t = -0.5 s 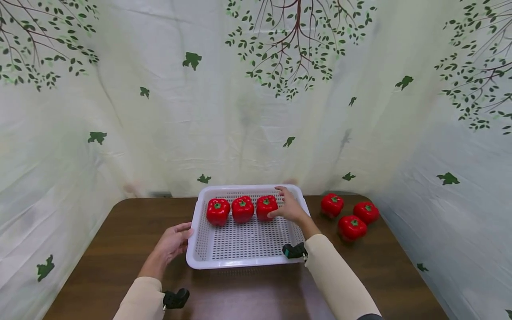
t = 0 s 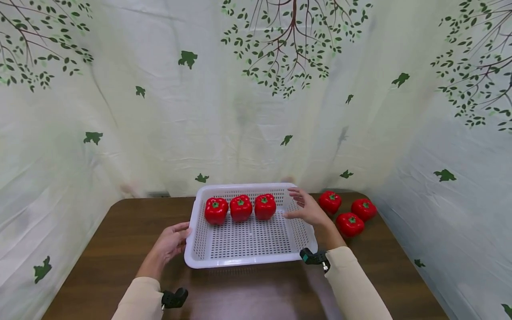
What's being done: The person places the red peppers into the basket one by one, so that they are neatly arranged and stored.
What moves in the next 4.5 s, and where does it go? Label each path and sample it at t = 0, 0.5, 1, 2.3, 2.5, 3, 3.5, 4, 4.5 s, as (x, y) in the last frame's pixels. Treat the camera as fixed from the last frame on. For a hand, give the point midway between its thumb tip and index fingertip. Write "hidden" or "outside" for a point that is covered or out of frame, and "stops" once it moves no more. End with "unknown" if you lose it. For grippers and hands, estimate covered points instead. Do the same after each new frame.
red bell pepper: (350, 225) (350, 225) (350, 225) (349, 225) (349, 225) (347, 224) (342, 223) (341, 220) (337, 217)
right hand: (278, 201) (307, 204) (335, 212) (343, 220) (342, 220) (340, 222) (338, 220) (336, 218) (335, 216)

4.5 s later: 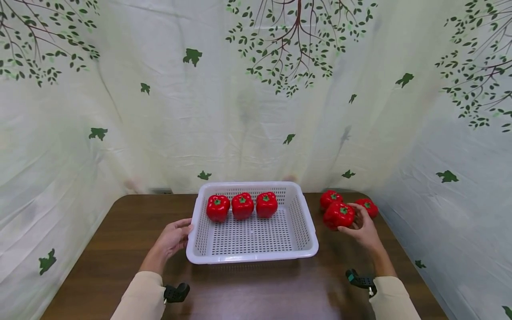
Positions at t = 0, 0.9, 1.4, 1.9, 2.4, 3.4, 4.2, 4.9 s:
red bell pepper: (338, 216) (327, 207) (312, 205) (292, 205) (272, 207) (232, 219) (219, 227) (216, 232)
right hand: (336, 215) (323, 205) (308, 203) (288, 201) (268, 203) (228, 215) (214, 224) (210, 229)

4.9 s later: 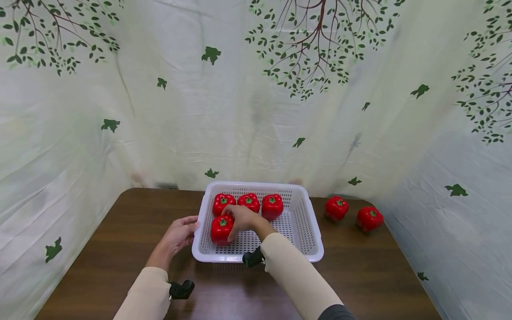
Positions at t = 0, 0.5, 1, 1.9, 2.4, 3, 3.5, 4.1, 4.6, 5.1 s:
right hand: (218, 227) (217, 230) (221, 228) (255, 219) (282, 214) (312, 207) (330, 201) stops

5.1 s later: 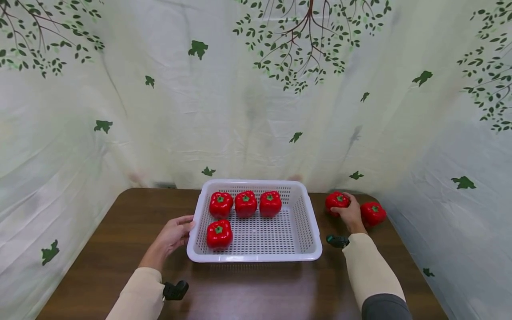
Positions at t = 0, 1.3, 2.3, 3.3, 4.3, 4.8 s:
red bell pepper: (337, 203) (334, 213) (341, 217) (326, 216) (296, 216) (280, 214)
right hand: (332, 200) (326, 208) (334, 208) (319, 207) (288, 208) (273, 208)

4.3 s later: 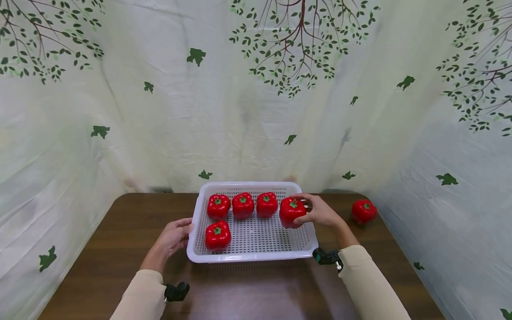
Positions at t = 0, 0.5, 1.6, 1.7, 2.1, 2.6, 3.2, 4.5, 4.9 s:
red bell pepper: (293, 212) (278, 211) (254, 218) (253, 219) (249, 222) (246, 227) stops
right hand: (284, 208) (270, 208) (247, 216) (246, 217) (242, 219) (239, 225) (237, 226) (255, 214) (271, 203)

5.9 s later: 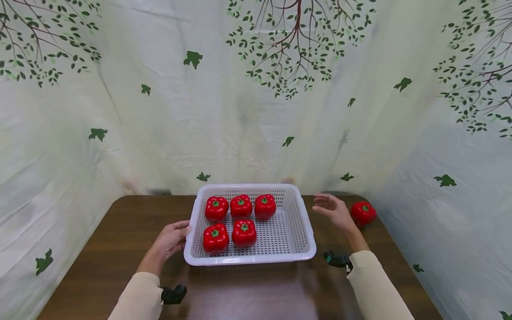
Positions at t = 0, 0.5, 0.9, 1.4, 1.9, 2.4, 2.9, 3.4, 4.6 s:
red bell pepper: (363, 213) (363, 213) (363, 213) (363, 213) (361, 213) (359, 213) (354, 214) (344, 219) (333, 218)
right hand: (307, 201) (332, 204) (350, 201) (361, 204) (355, 208) (352, 211) (346, 210) (335, 213) (324, 213)

